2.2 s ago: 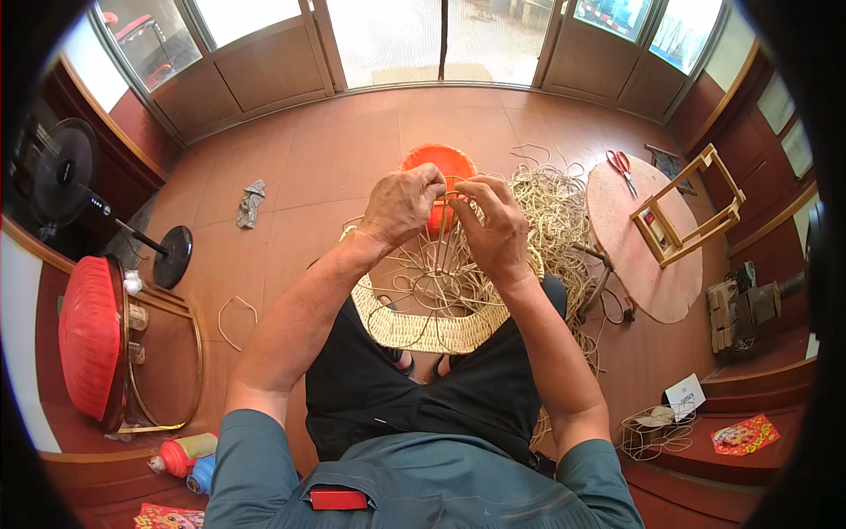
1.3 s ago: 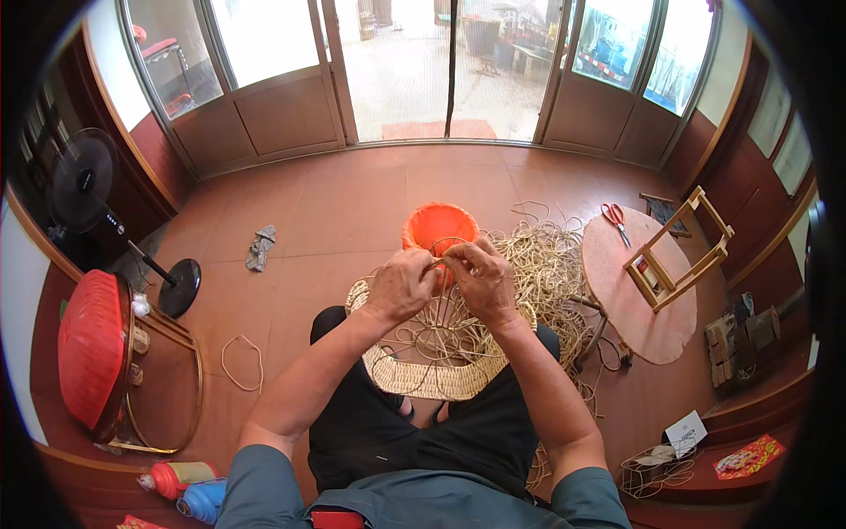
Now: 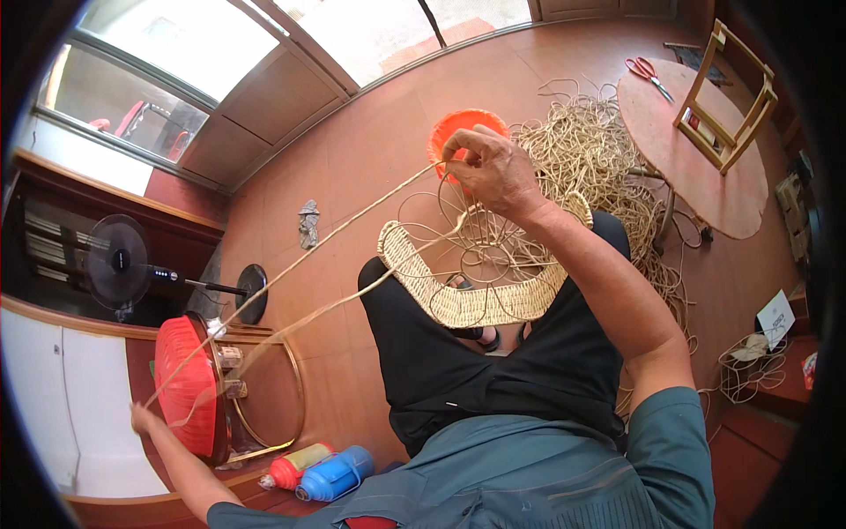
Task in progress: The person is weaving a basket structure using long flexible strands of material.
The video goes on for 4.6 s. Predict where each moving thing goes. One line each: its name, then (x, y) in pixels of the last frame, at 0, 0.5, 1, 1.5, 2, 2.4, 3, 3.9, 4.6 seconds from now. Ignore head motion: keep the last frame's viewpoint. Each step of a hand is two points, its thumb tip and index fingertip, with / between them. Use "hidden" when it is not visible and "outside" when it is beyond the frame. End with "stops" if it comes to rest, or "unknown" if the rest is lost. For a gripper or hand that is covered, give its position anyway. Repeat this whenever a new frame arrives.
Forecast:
long straw weaving strand: (297, 262) (385, 277) (274, 298) (378, 286) (385, 287) (451, 196) (405, 180) (340, 275) (351, 280)
left hand: (121, 394)/(126, 392) (414, 311)/(413, 296) (231, 350)/(231, 359) (451, 204)/(446, 204) (467, 177)/(456, 182) (441, 174)/(459, 187) (356, 195)/(387, 201) (168, 409)/(174, 414) (300, 310)/(297, 317)

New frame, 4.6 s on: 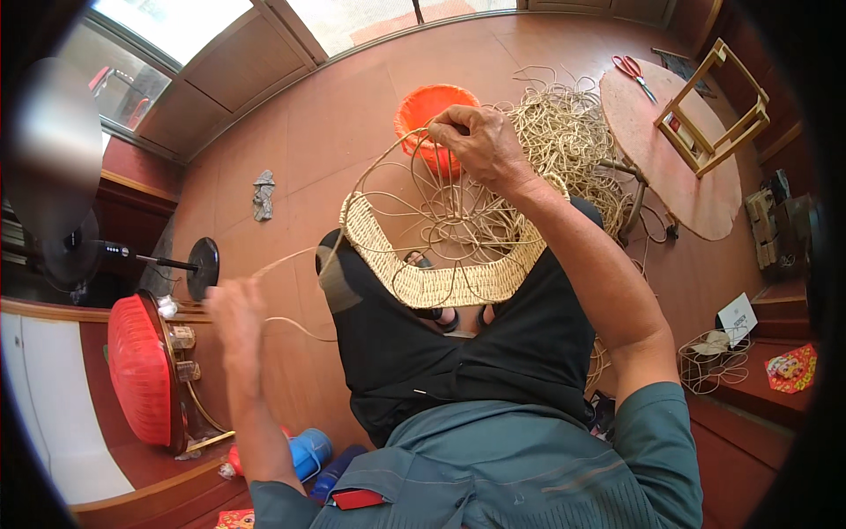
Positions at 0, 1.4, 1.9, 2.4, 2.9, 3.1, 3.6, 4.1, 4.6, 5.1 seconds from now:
long straw weaving strand: (311, 250) (411, 213) (434, 219) (426, 220) (420, 231) (402, 225) (409, 214) (380, 172) (218, 193) (259, 302)
left hand: (250, 282)/(246, 290) (443, 170)/(436, 184) (441, 215)/(427, 217) (443, 227)/(432, 230) (400, 188)/(393, 192) (447, 242)/(440, 245) (438, 239)/(450, 251) (331, 161)/(365, 167) (27, 247)/(29, 234) (99, 239)/(99, 232)
right hand: (432, 127)/(435, 129) (480, 208)/(479, 195) (445, 239)/(443, 211) (446, 228)/(439, 218) (454, 239)/(451, 249) (454, 275)/(454, 287) (469, 240)/(466, 220) (448, 198)/(457, 194) (439, 191)/(443, 190) (438, 190)/(442, 187)

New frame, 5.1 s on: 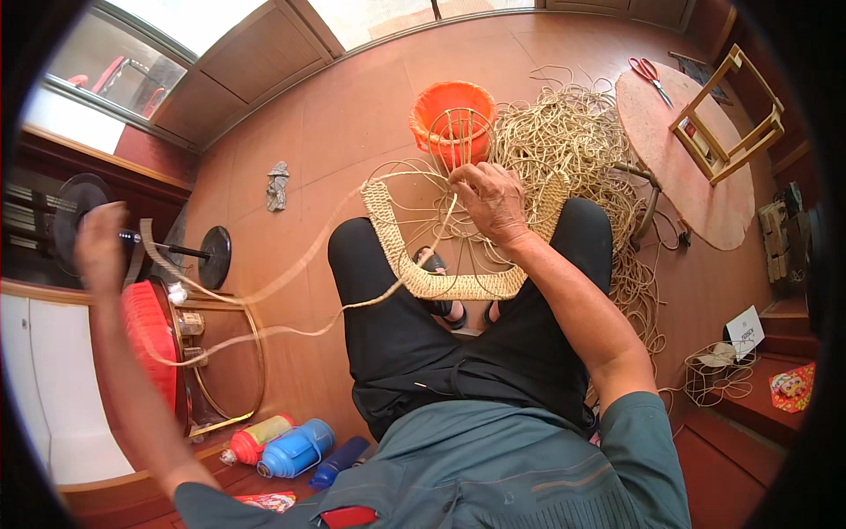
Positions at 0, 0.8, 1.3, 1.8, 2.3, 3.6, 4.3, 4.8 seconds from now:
long straw weaving strand: (258, 296) (379, 209) (362, 133) (396, 166) (397, 165) (427, 235) (289, 282) (338, 278)
left hand: (97, 235)/(98, 227) (394, 235)/(399, 231) (430, 102)/(438, 105) (437, 198)/(420, 174) (441, 208)/(438, 200) (414, 264)/(416, 276) (138, 387)/(146, 386) (240, 303)/(237, 293)
right hand: (440, 184)/(444, 182) (450, 186)/(449, 185) (454, 191)/(449, 185) (461, 194)/(448, 186) (462, 193)/(450, 187) (452, 196)/(449, 185) (439, 195)/(449, 176) (441, 189)/(449, 180)

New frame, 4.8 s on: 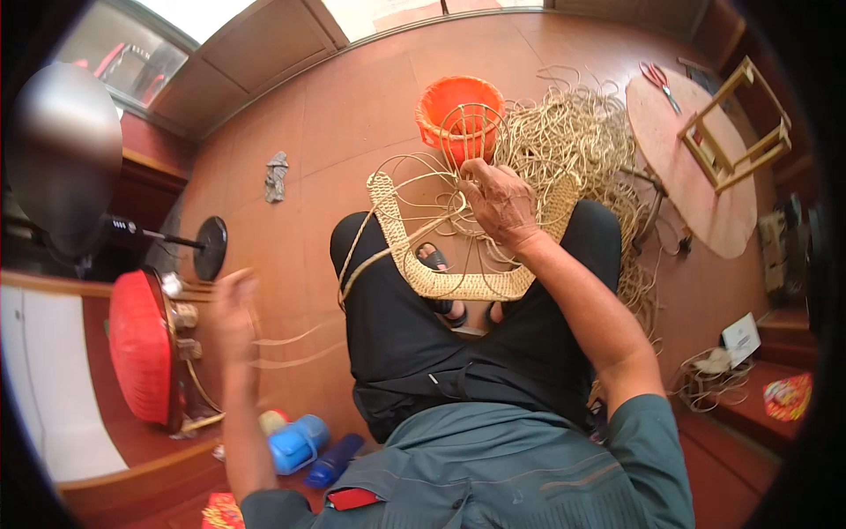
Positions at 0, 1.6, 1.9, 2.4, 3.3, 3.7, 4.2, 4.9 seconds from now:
long straw weaving strand: (346, 271) (426, 162) (427, 158) (431, 160) (432, 236) (309, 265) (252, 275) (400, 188)
left hand: (244, 292)/(242, 282) (457, 193)/(436, 177) (467, 187)/(442, 164) (458, 201)/(447, 197) (411, 272)/(417, 278) (171, 322)/(180, 323) (61, 406)/(65, 414) (370, 217)/(367, 202)
right hand: (458, 185)/(467, 176) (471, 189)/(465, 184) (477, 189)/(463, 182) (474, 186)/(464, 179) (460, 200)/(464, 186) (454, 197)/(464, 186) (452, 192)/(461, 186) (459, 184)/(464, 177)

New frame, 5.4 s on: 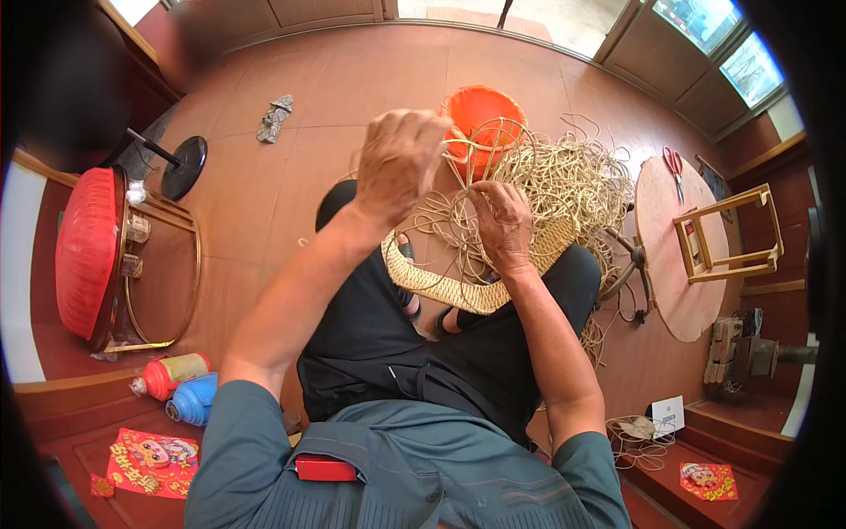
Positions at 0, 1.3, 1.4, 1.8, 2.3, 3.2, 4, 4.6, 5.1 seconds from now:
long straw weaving strand: (449, 148) (460, 203) (457, 209) (456, 229) (314, 199) (212, 306) (429, 153) (438, 166) (439, 170)
left hand: (440, 145)/(452, 131) (466, 209)/(458, 211) (461, 228)/(453, 234) (445, 256)/(444, 257) (149, 222)/(160, 236) (106, 182)/(109, 180) (458, 172)/(459, 169) (446, 203)/(440, 203) (461, 214)/(452, 209)

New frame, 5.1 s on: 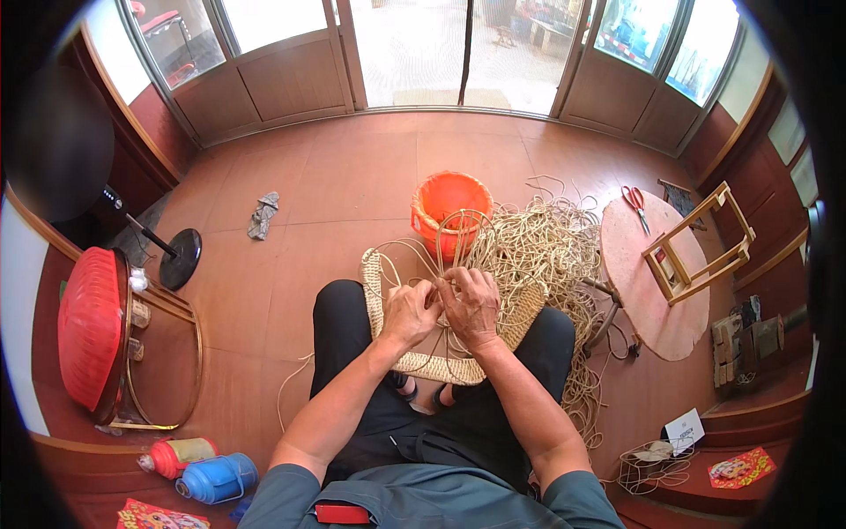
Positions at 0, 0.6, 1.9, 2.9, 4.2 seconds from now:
wire basket frame with woven rim: (447, 303) (446, 302) (467, 261) (451, 318) (464, 311)
long straw weaving strand: (416, 262) (409, 266) (273, 281) (430, 284) (449, 307)
left hand: (441, 299)/(432, 295) (444, 299)/(438, 299) (80, 323)/(92, 331) (402, 301)/(401, 292) (412, 320)/(412, 305)
right hand: (441, 282)/(449, 280) (448, 287)/(437, 267) (471, 237)/(478, 235) (471, 296)/(480, 296) (487, 299)/(497, 290)

